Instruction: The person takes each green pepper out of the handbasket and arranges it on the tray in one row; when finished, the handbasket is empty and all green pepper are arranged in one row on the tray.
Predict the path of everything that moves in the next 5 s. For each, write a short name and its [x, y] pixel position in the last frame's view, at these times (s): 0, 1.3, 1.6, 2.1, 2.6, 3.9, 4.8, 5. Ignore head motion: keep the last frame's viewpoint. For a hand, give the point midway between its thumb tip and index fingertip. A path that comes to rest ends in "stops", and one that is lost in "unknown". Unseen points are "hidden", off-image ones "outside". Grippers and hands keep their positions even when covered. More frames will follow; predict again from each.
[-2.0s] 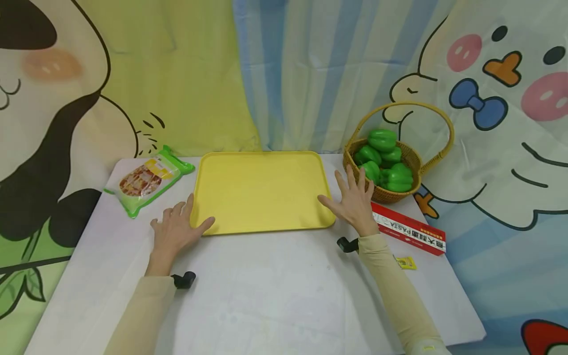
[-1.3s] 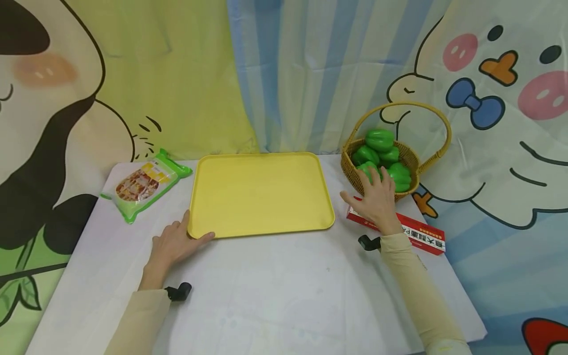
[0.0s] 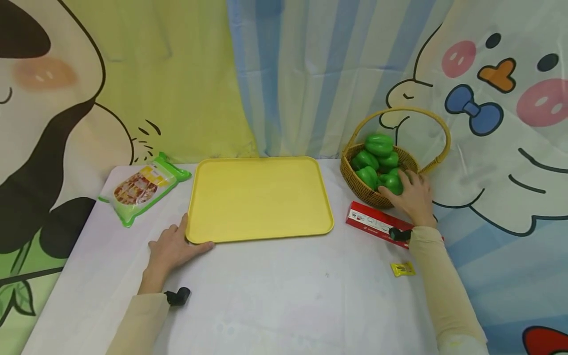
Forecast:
green bell pepper: [392, 181] [391, 178] [377, 173] [355, 174] [328, 184] [291, 192] [262, 194] [254, 194]
right hand: [390, 180] [392, 172] [378, 164] [357, 165] [328, 174] [285, 190] [256, 192] [248, 193]

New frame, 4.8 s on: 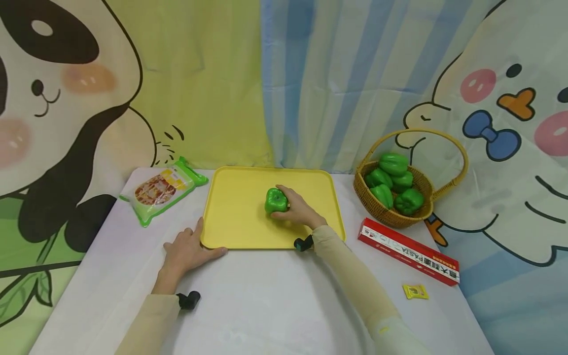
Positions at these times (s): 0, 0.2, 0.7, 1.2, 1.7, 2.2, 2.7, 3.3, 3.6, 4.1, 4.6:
green bell pepper: [277, 202] [269, 202] [249, 201] [229, 198] [213, 197] stops
right hand: [271, 200] [264, 200] [244, 199] [223, 198] [208, 196] [208, 194] [231, 194] [279, 192] [315, 191] [348, 186] [376, 184]

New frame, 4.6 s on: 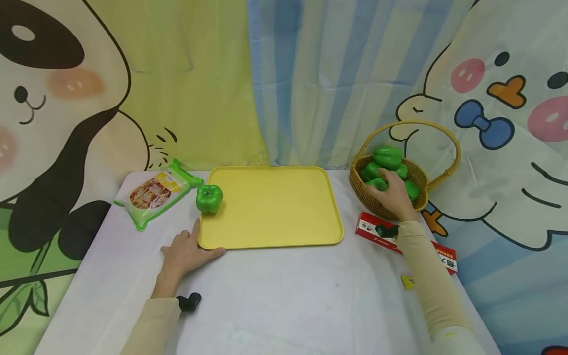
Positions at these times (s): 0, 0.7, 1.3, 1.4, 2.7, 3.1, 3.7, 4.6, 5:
green bell pepper: [377, 185] [378, 186] [377, 185] [377, 185] [384, 185] [386, 178] [373, 170] [326, 177] [302, 183]
right hand: [371, 178] [378, 177] [373, 178] [374, 179] [384, 177] [388, 169] [377, 165] [328, 173] [303, 181]

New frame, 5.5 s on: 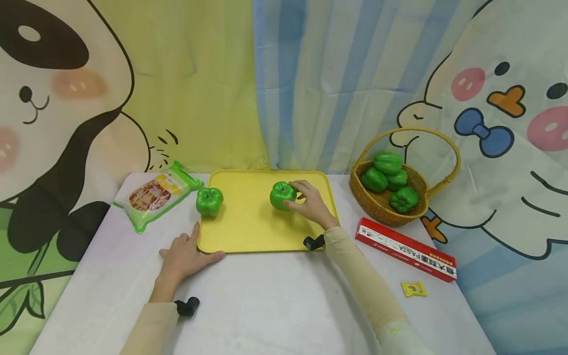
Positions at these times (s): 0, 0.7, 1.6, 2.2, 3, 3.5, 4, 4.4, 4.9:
green bell pepper: [283, 195] [270, 200] [243, 201] [235, 201] stops
right hand: [283, 193] [271, 198] [244, 200] [236, 198] [243, 197] [272, 191] [314, 186] [342, 186] [384, 184]

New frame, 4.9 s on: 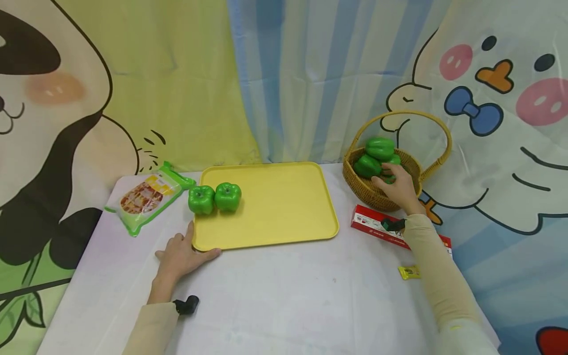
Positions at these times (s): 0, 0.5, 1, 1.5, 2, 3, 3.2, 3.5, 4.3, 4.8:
green bell pepper: [396, 185] [396, 185] [395, 185] [390, 184] [389, 183] [386, 182] [387, 181] [384, 176] [356, 170] [323, 173]
right hand: [376, 171] [395, 168] [394, 169] [387, 173] [384, 178] [384, 174] [385, 173] [384, 169] [356, 162] [322, 165]

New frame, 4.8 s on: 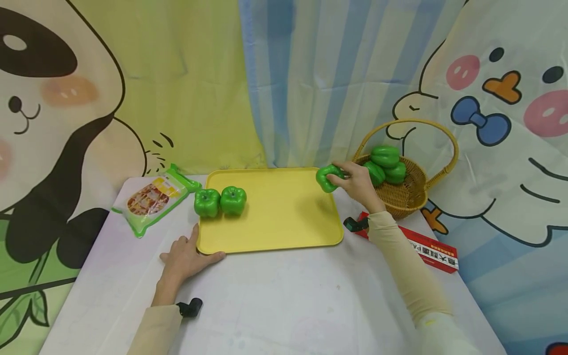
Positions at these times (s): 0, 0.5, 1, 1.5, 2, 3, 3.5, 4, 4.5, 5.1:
green bell pepper: [329, 178] [297, 188] [276, 198] [267, 200] [262, 201] [258, 199] stops
right hand: [328, 170] [296, 180] [274, 189] [264, 193] [259, 195] [254, 194] [256, 192] [274, 192] [302, 194] [345, 186]

